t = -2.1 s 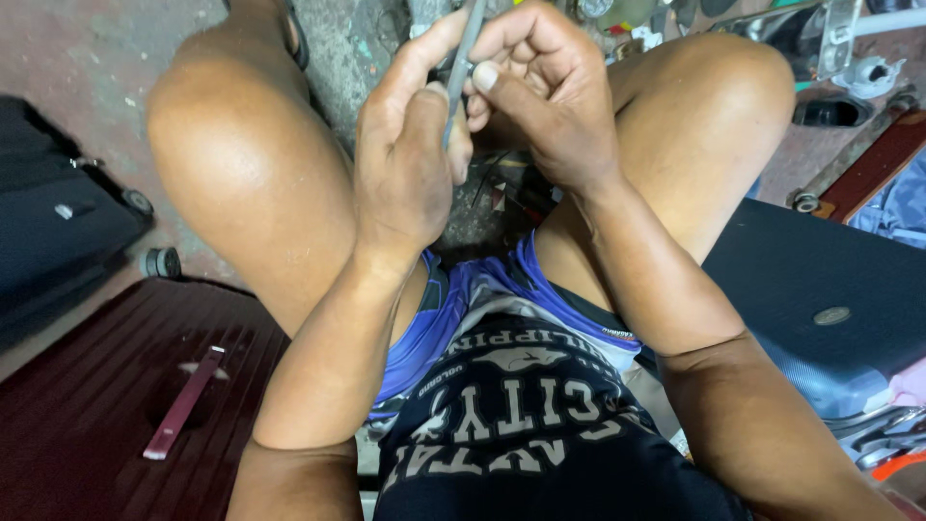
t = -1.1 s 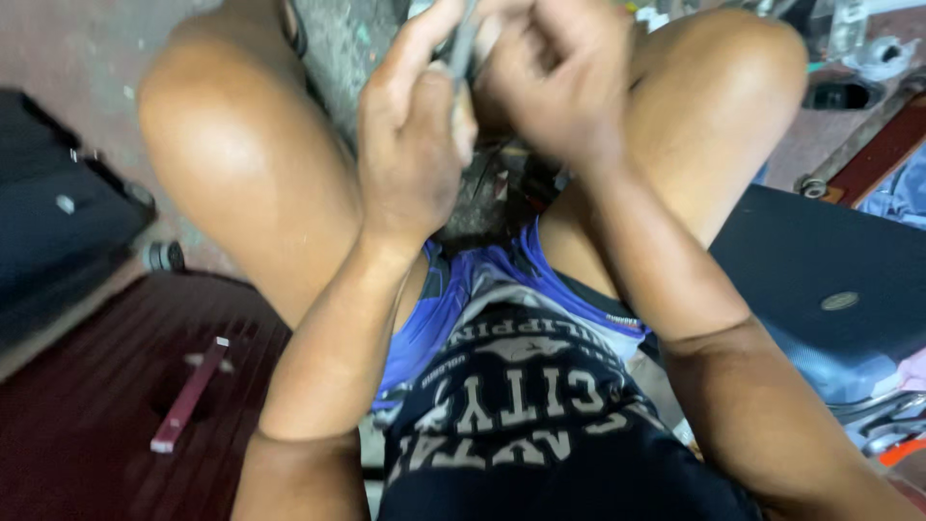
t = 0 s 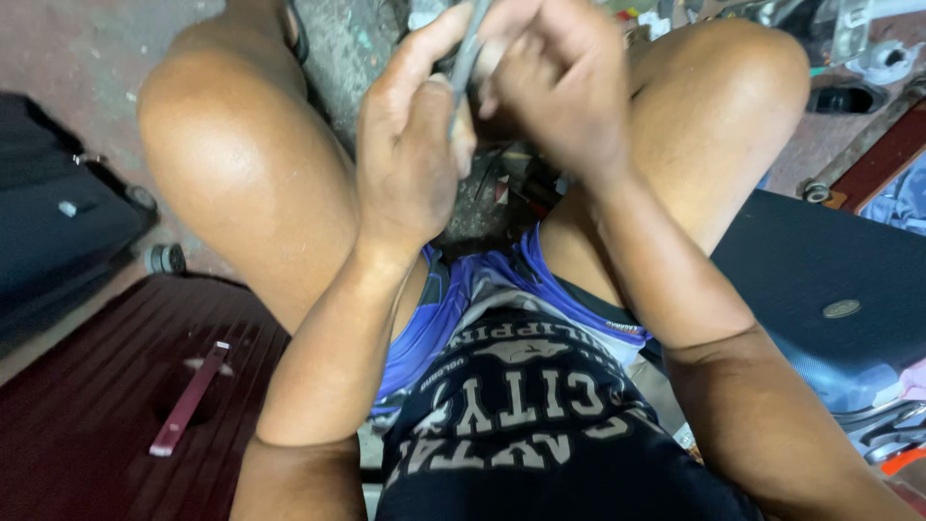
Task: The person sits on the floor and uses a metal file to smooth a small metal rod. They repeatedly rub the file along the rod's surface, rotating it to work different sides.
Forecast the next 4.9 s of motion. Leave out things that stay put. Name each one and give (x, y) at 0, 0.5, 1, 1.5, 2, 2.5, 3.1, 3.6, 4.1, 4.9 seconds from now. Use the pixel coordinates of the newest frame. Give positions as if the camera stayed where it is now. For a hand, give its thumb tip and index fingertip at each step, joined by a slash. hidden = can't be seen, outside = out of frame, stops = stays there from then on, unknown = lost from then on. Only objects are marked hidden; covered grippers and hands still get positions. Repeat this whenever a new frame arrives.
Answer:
small metal rod with black end: (474, 56) (474, 50) (468, 55) (475, 54) (457, 90) (465, 78) (467, 68) hidden hidden (460, 68)
left hand: (436, 85)/(476, 18) (437, 87)/(472, 18) (433, 85)/(466, 14) (438, 88)/(470, 14) (437, 85)/(472, 15) (432, 80)/(465, 10) (432, 86)/(462, 16) (439, 88)/(470, 23) (434, 92)/(465, 33) (431, 80)/(458, 7)
right hand: (489, 61)/(484, 48) (478, 72)/(476, 58) (485, 72)/(488, 53) (487, 59)/(487, 55) (478, 66)/(476, 67) (484, 78)/(476, 68) (487, 78)/(489, 70) (487, 56)/(490, 47) (487, 53)/(481, 52) (481, 79)/(483, 71)

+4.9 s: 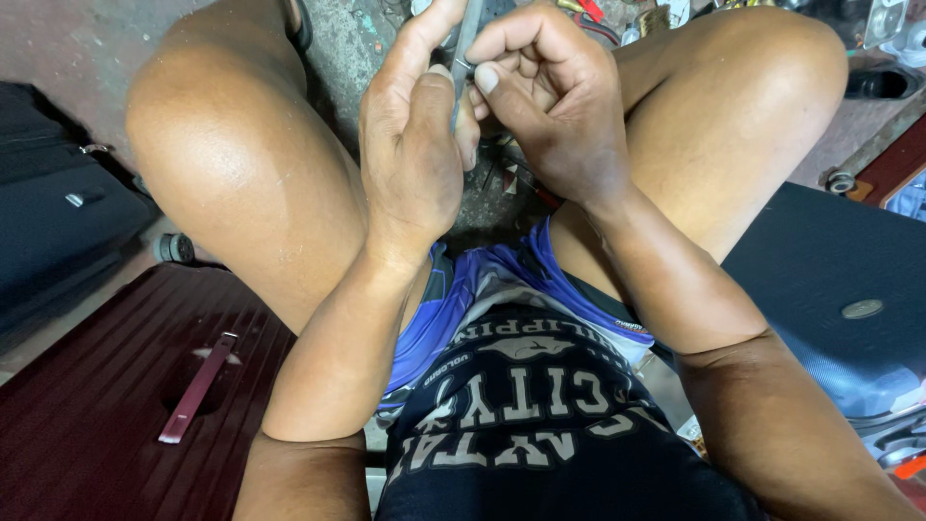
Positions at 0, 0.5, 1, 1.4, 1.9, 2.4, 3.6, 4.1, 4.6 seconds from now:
gray metal file: (464, 52) (467, 51) (471, 56) (470, 62) (471, 59) (460, 58) (479, 38) (472, 13) (483, 14)
small metal rod with black end: (467, 64) (474, 53) (477, 53) (479, 54) (479, 61) hidden (492, 68) (519, 61) (527, 65)
left hand: (437, 77)/(465, 0) (442, 83)/(479, 17) (444, 84)/(480, 23) (442, 76)/(483, 7) (443, 76)/(484, 14) (441, 75)/(482, 24) (445, 65)/outside (496, 72)/(497, 46) (511, 73)/(507, 62)
right hand: (489, 75)/(491, 67) (498, 58)/(491, 45) (491, 45)/(492, 49) (498, 63)/(499, 52) (490, 58)/(491, 58) (492, 53)/(492, 61) (504, 80)/(508, 67) (529, 68)/(574, 40) (526, 63)/(569, 41)

